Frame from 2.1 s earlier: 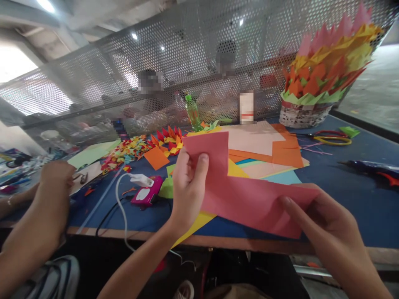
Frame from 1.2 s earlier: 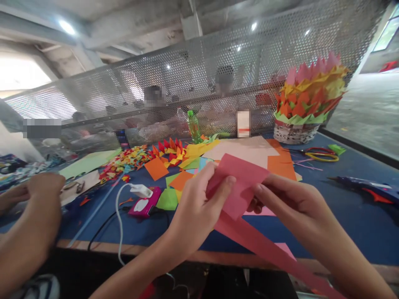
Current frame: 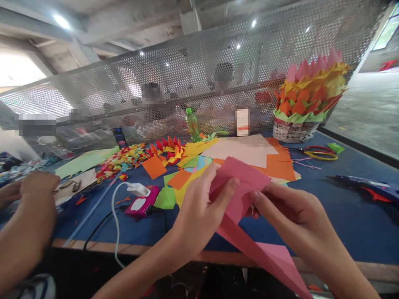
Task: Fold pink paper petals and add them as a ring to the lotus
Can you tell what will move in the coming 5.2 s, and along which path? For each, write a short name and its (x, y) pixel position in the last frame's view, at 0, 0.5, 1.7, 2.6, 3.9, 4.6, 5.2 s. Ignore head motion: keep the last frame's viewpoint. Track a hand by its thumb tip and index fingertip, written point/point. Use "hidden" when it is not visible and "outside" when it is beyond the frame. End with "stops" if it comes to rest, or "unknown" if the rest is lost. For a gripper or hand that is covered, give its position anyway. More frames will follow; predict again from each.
large pink paper sheet: (249, 245) (245, 243) (243, 241) (236, 238) (243, 240) (252, 242) (237, 237)
small pink paper square: (241, 188) (239, 187) (239, 190) (235, 191) (246, 187) (246, 189) (217, 193)
left hand: (238, 179)/(231, 185) (236, 180)/(230, 183) (235, 180)/(230, 185) (227, 178)/(220, 193) (251, 203)/(244, 202) (249, 202)/(243, 205) (236, 200)/(221, 212)
right hand: (250, 196)/(248, 210) (248, 195)/(242, 205) (247, 197)/(243, 208) (239, 194)/(242, 207) (252, 191)/(257, 205) (284, 193)/(277, 195) (330, 169)/(330, 166)

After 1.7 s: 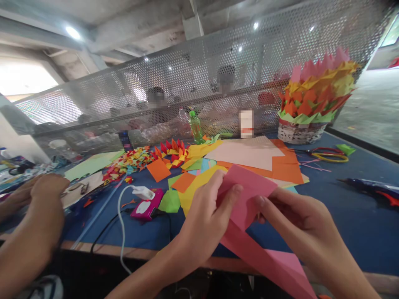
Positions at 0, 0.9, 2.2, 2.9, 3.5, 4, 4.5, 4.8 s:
large pink paper sheet: (251, 249) (244, 245) (250, 248) (260, 250) (244, 244) (229, 238) (255, 250) (264, 262)
yellow and red scissors: (324, 154) (324, 154) (324, 154) (324, 154) (324, 154) (308, 161) (285, 169) (260, 178)
small pink paper square: (246, 194) (241, 195) (251, 192) (252, 193) (224, 197) (201, 189) (230, 192) (240, 197)
left hand: (241, 184)/(235, 189) (233, 182)/(225, 197) (258, 208)/(250, 207) (256, 207)/(249, 210) (242, 205)/(227, 216) (212, 198)/(207, 204) (239, 201)/(234, 206) (254, 210)/(251, 215)
right hand: (254, 202)/(250, 213) (246, 198)/(248, 212) (259, 196)/(264, 211) (293, 198)/(285, 199) (341, 172)/(341, 168) unknown

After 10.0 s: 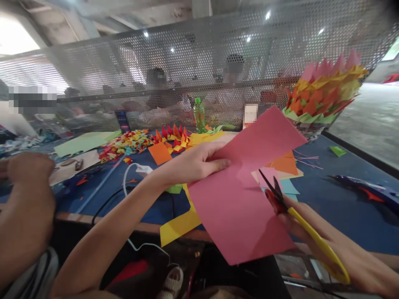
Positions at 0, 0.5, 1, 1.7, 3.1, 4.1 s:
large pink paper sheet: (240, 203) (230, 215) (227, 222) (225, 209) (242, 190) (249, 165)
yellow and red scissors: (286, 192) (277, 211) (274, 209) (263, 196) (292, 152) (306, 174)
left hand: (235, 163)/(244, 159) (236, 169)/(239, 163) (236, 171)/(240, 164) (234, 176)/(231, 166) (228, 150)/(222, 154) (249, 161)/(245, 154)

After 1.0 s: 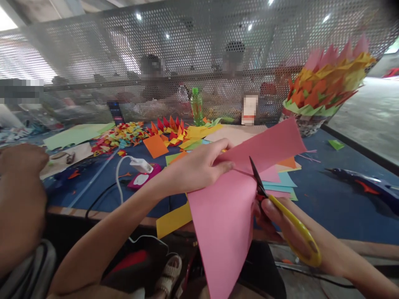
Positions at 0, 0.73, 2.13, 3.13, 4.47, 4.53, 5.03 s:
large pink paper sheet: (224, 216) (223, 202) (241, 184) (248, 158) (231, 141) (233, 142) (243, 155)
yellow and red scissors: (271, 202) (261, 189) (291, 145) (311, 173) stops
left hand: (234, 165)/(239, 157) (232, 169)/(230, 159) (227, 141)/(221, 146) (248, 154)/(244, 147) (225, 142)/(224, 138) (223, 142)/(222, 137) (229, 142)/(224, 134)
right hand: (266, 216)/(251, 210) (246, 230)/(248, 208) (285, 134)/(288, 131) (259, 146)/(256, 140) (249, 153)/(247, 145) (252, 151)/(250, 143) (253, 151)/(249, 146)

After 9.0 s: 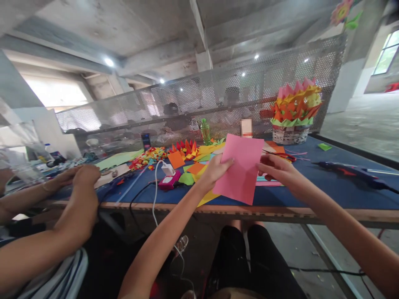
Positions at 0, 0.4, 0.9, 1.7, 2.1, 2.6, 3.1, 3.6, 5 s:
large pink paper sheet: (239, 169) (243, 181) (245, 188) (249, 191) (250, 191) (250, 191) (251, 192) (242, 188) (246, 191)
left hand: (239, 160)/(238, 159) (235, 170)/(235, 164) (243, 181)/(251, 177) (246, 187)/(254, 182) (246, 187)/(252, 184) (245, 187)/(251, 185) (244, 186)/(254, 185) (229, 184)/(228, 177) (247, 174)/(242, 173)
right hand: (255, 163)/(254, 163) (254, 171)/(253, 167) (255, 183)/(254, 179) (262, 181)/(255, 182) (267, 185)/(253, 184) (257, 194)/(252, 185) (256, 191)/(254, 185) (254, 189)/(252, 182) (253, 176)/(253, 178)

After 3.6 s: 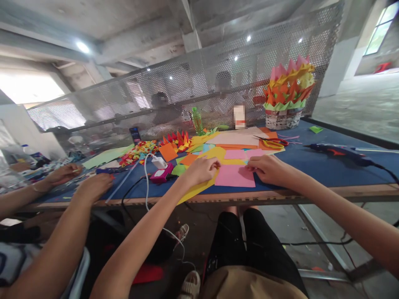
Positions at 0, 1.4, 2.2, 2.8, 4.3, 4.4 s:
large pink paper sheet: (236, 176) (239, 178) (267, 174) (242, 173) (259, 194) (263, 192)
left hand: (222, 173)/(221, 166) (239, 161)/(234, 161) (211, 161)/(212, 163) (233, 162)/(233, 159) (248, 157)/(248, 166) (262, 155)/(257, 153)
right hand: (247, 176)/(246, 169) (245, 163)/(245, 165) (285, 158)/(286, 167) (255, 168)/(252, 166) (274, 188)/(270, 186) (281, 188)/(276, 186)

